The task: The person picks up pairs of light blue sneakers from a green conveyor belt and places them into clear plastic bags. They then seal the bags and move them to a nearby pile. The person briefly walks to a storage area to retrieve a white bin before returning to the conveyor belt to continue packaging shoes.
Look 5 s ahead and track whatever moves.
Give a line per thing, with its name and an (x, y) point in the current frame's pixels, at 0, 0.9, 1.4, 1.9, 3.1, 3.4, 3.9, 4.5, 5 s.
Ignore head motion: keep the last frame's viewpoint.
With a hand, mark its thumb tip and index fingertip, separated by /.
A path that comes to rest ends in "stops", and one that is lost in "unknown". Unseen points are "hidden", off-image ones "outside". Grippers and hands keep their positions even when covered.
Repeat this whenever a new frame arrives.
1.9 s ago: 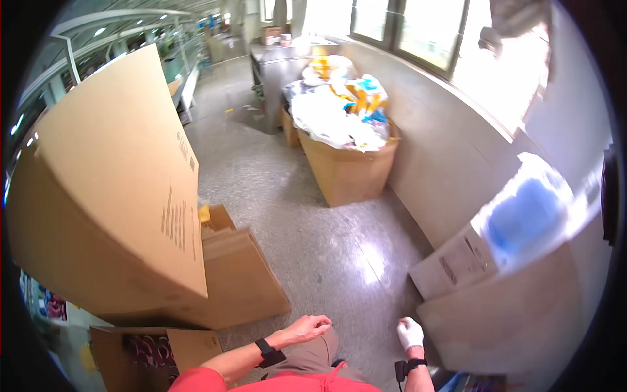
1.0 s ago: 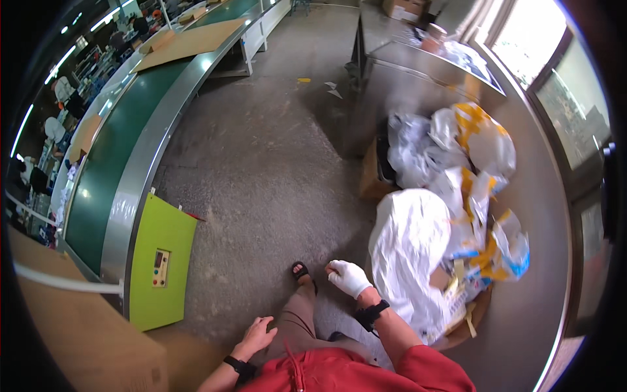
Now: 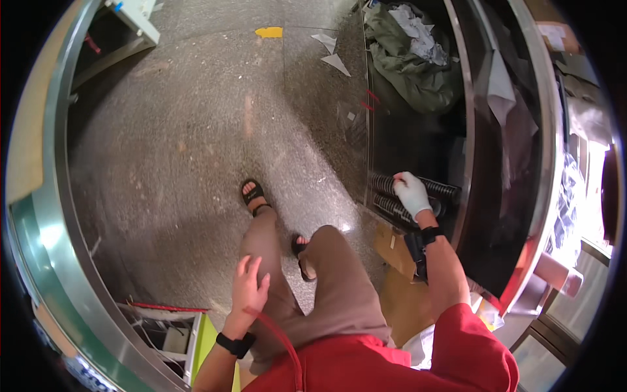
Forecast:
navy box with white interior: hidden (452, 160) (456, 155) (403, 82) outside outside (377, 391) outside outside
left hand: (266, 280)/(258, 262) (267, 150)/(259, 153) (273, 165)/(265, 165) (251, 233)/(246, 220) outside outside (401, 387)/(402, 387) outside outside
right hand: (397, 184)/(396, 181) (448, 151)/(461, 157) (454, 158)/(458, 167) (391, 128)/(396, 135) outside/(296, 388) outside outside outside outside

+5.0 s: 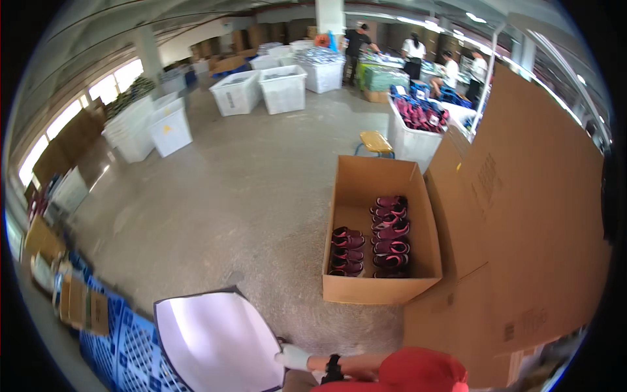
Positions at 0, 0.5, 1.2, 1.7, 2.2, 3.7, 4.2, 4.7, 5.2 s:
navy box with white interior: (219, 343) (289, 183) (307, 107) (352, 88) (388, 81) (492, 106) (503, 115) (511, 118) (515, 120)
left hand: (246, 389)/(249, 385) (258, 214)/(262, 220) (286, 113)/(285, 120) (331, 90)/(332, 93) (371, 76)/(370, 79) (480, 101)/(479, 104) (498, 111)/(498, 113) (508, 115)/(509, 116) (515, 120)/(516, 121)
right hand: (277, 355)/(277, 350) (293, 206)/(295, 210) (310, 117)/(310, 122) (349, 90)/(348, 93) (382, 85)/(382, 87) (488, 106)/(487, 108) (514, 119)/(513, 120) (530, 128)/(530, 130) (538, 138)/(538, 139)

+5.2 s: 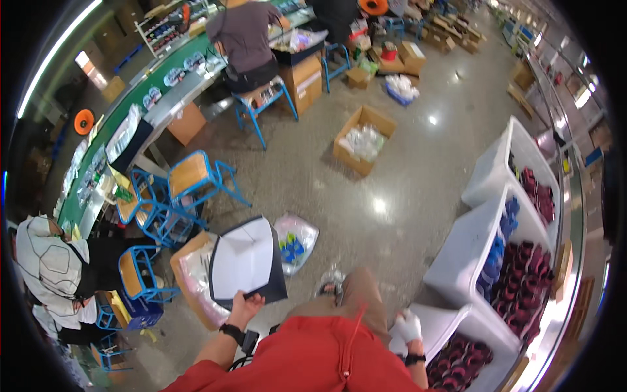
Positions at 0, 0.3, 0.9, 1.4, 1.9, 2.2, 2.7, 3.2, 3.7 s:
navy box with white interior: (247, 263) (256, 204) (190, 120) (177, 64) (163, 43) (185, 26) (227, 2) stops
bunch of clear plastic bags: hidden hidden (137, 119) (137, 119) (137, 119) (137, 119) hidden hidden (145, 144)
left hand: (244, 290)/(251, 292) (258, 250)/(265, 251) (217, 163)/(224, 161) (189, 102)/(188, 105) (160, 77)/(158, 82) (133, 95)/(131, 99) (124, 132)/(121, 139) (122, 152)/(120, 160) (140, 139)/(137, 146)
right hand: (398, 316)/(398, 316) (410, 252)/(411, 254) (284, 118)/(285, 113) (207, 79)/(210, 80) (186, 55)/(185, 57) (202, 39)/(201, 41) (244, 9)/(247, 10) (237, 24)/(243, 24) (202, 29)/(203, 32)

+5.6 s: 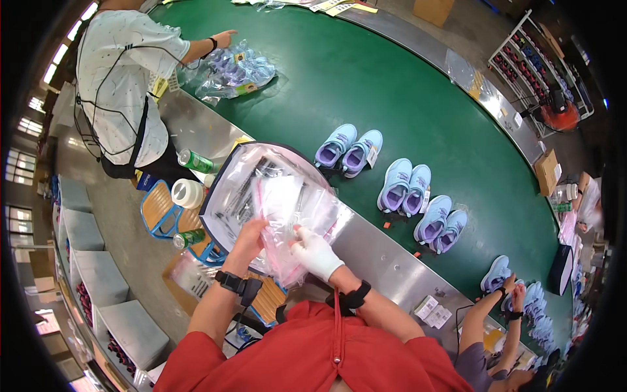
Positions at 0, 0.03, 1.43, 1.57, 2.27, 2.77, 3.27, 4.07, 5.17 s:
bunch of clear plastic bags: (289, 223) (288, 224) (429, 235) (452, 236) (422, 191) (251, 101) (271, 106) (435, 151) (460, 249)
pair of light blue sneakers: (349, 150) (349, 150) (349, 150) (349, 150) (341, 144) (335, 139) (392, 164) (495, 218) (458, 256)
left hand: (265, 223)/(271, 222) (263, 222)/(269, 221) (413, 210)/(411, 204) (459, 259)/(465, 249) (394, 158)/(401, 150) (209, 97)/(208, 99) (240, 97)/(239, 101) (426, 127)/(421, 130) (462, 229)/(466, 225)
right hand: (294, 246)/(297, 230) (296, 244)/(300, 228) (449, 261)/(463, 250) (436, 269)/(440, 261) (478, 228)/(468, 220) (305, 161)/(316, 155) (379, 195)/(385, 181) (503, 240)/(483, 227) (420, 230)/(422, 219)

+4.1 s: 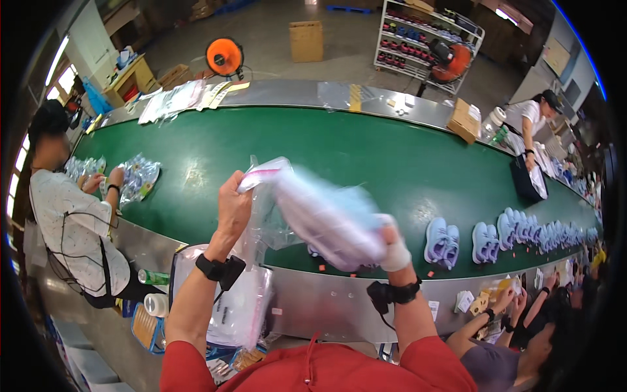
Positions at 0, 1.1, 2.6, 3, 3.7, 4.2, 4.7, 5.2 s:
bunch of clear plastic bags: (266, 196) (336, 254) (348, 226) (281, 219) (225, 226) (232, 229) (294, 219) (365, 249)
pair of light blue sneakers: (328, 218) (326, 257) (153, 188) stops
pair of light blue sneakers: (324, 218) (324, 218) (324, 218) (324, 218) (303, 225) (296, 213) (330, 253) (334, 245)
left hand: (251, 183)/(249, 188) (330, 238)/(331, 234) (336, 251)/(343, 244) (254, 209)/(252, 212) (187, 214)/(188, 215) (194, 206)/(197, 207) (286, 209)/(290, 210) (361, 257)/(369, 254)
right hand: (369, 225)/(350, 226) (315, 256)/(316, 246) (314, 226)/(318, 211) (281, 260)/(281, 255) (279, 254)/(292, 248) (288, 221)/(293, 226) (349, 273)/(349, 260) (344, 311)/(344, 300)

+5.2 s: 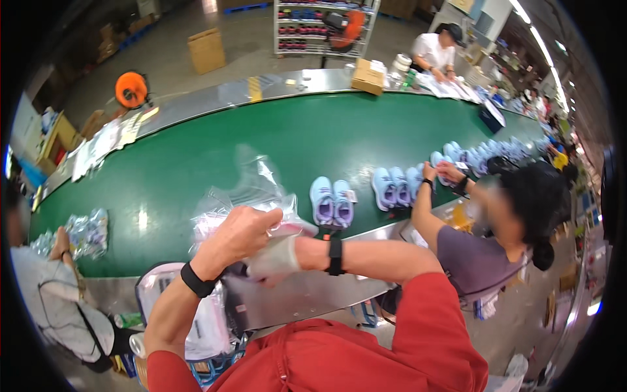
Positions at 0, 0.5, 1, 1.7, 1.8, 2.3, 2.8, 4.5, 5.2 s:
bunch of clear plastic bags: (260, 216) (219, 214) (228, 237) (199, 232) (194, 218) (273, 220) (163, 230) (303, 219) (228, 237)
pair of light blue sneakers: (230, 220) (249, 224) (210, 217) (183, 179) (183, 179) (183, 179) (183, 179) (183, 179) hidden
pair of light blue sneakers: (261, 212) (261, 212) (261, 212) (261, 212) (261, 212) (261, 212) (261, 212) (301, 199) (249, 184)
left hand: (259, 224)/(265, 220) (214, 205)/(216, 201) (229, 259)/(228, 251) (169, 211)/(177, 208) (163, 204)/(170, 200) (252, 218)/(251, 215) (127, 238)/(126, 239) (309, 251)/(312, 244) (215, 214)/(216, 206)
right hand: (271, 282)/(268, 272) (242, 268)/(247, 266) (225, 246)/(219, 243) (193, 234)/(195, 238) (229, 219)/(234, 221) (252, 228)/(247, 210) (235, 224)/(238, 212) (301, 248)/(306, 242) (235, 241)/(236, 241)

